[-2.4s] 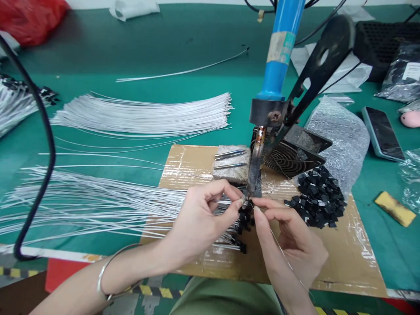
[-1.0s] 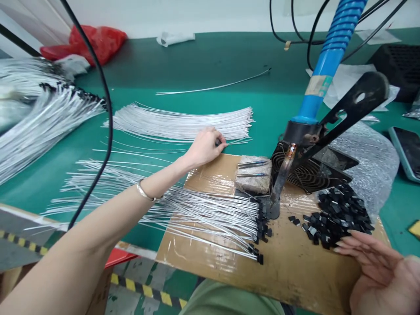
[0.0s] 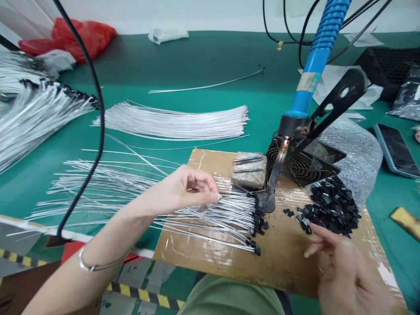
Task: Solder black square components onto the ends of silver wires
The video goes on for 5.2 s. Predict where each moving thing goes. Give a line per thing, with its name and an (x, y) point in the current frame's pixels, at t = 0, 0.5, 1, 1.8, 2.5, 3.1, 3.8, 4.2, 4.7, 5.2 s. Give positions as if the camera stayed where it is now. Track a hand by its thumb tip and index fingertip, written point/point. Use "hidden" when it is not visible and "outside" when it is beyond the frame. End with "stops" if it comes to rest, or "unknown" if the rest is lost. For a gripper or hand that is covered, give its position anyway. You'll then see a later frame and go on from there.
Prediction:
thin solder wire: hidden (288, 303) (304, 276) (302, 262) (300, 250) (303, 247) (306, 254) (299, 249) (298, 249) (301, 246)
silver wire: (157, 169) (169, 184) (174, 182) (191, 186) (195, 184) (193, 185) (188, 190) stops
left hand: (220, 199)/(213, 203) (239, 213)/(231, 219) (241, 216)/(231, 221) (268, 220)/(250, 226) (263, 218)/(253, 229) (260, 220)/(252, 232) (257, 217)/(251, 227) (257, 214)/(250, 221) (255, 217)/(252, 225) (256, 216)/(252, 224)
right hand: (321, 247)/(306, 227) (263, 249)/(265, 218) (277, 229)/(264, 230) (297, 218)/(288, 238) (267, 222)/(260, 219) (268, 225)/(261, 227) (268, 219)/(261, 220) (270, 220)/(260, 215) (268, 222)/(261, 222) (269, 220)/(262, 221)

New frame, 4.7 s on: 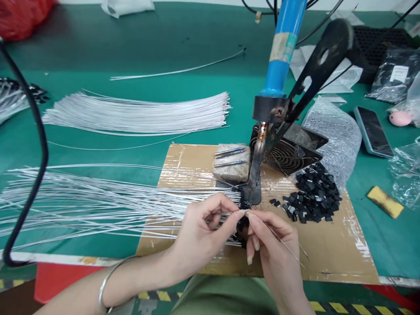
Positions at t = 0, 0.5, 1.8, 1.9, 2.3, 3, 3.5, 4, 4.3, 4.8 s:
thin solder wire: (282, 242) (285, 238) (311, 251) (315, 251) (318, 242) (294, 241) (290, 242) (276, 226) (283, 245) (289, 241)
silver wire: (146, 197) (146, 197) (148, 196) (147, 197) (148, 196) (150, 196) (152, 196) (151, 195) (151, 193) (153, 190)
black square component: hidden hidden (284, 206) (284, 206) (286, 205) (253, 212) (250, 213) (247, 204) (248, 200) (249, 196)
left hand: (240, 212)/(236, 221) (240, 212)/(237, 221) (241, 210)/(242, 214) (241, 210)/(242, 215) (240, 208)/(241, 213) (241, 209)/(240, 218) (245, 211)/(243, 222) (244, 205)/(241, 213) (244, 201)/(241, 209) (245, 193)/(242, 202)
right hand: (252, 217)/(246, 217) (253, 216)/(246, 216) (282, 209)/(282, 212) (284, 209)/(282, 210) (282, 211)/(285, 212) (258, 207)/(256, 213) (254, 210)/(251, 216) (280, 215)/(274, 194) (271, 215)/(269, 232) (267, 209)/(270, 227)

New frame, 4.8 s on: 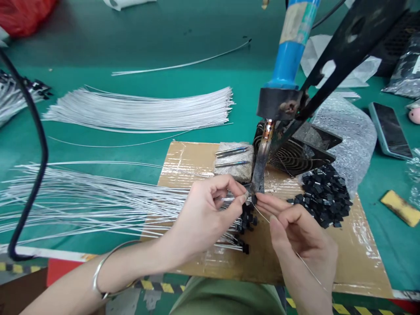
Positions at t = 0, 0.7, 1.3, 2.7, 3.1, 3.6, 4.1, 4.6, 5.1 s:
thin solder wire: (295, 253) (300, 248) (299, 248) (295, 250) (292, 250) (291, 248) (290, 248) (290, 248) (287, 248)

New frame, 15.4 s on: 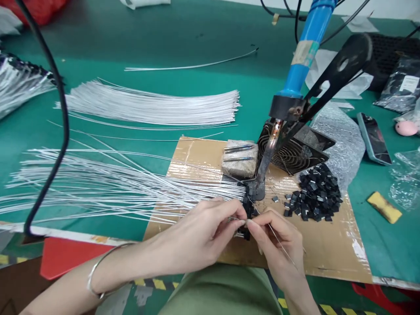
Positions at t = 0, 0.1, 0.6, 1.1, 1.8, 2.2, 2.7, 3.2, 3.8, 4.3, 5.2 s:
thin solder wire: (279, 242) (278, 240) (289, 243) (279, 229) (280, 226) (278, 227) (277, 227) (279, 230) (279, 222) (279, 224) (277, 227)
silver wire: (157, 178) (160, 177) (166, 173) (165, 175) (163, 177) (163, 182) stops
left hand: (242, 224)/(241, 233) (245, 219)/(241, 229) (251, 204)/(243, 214) (250, 207)/(242, 214) (246, 205)/(240, 214) (244, 204)/(240, 215) (244, 202)/(240, 209) (244, 204)/(241, 213) stops
right hand: (248, 221)/(249, 240) (251, 218)/(250, 236) (264, 210)/(253, 207) (257, 213)/(251, 210) (258, 209)/(251, 217) (257, 207)/(251, 208) (256, 211)/(251, 208) (256, 211)/(252, 211) (257, 211)/(253, 216) (257, 209)/(251, 210) (259, 208)/(252, 210)

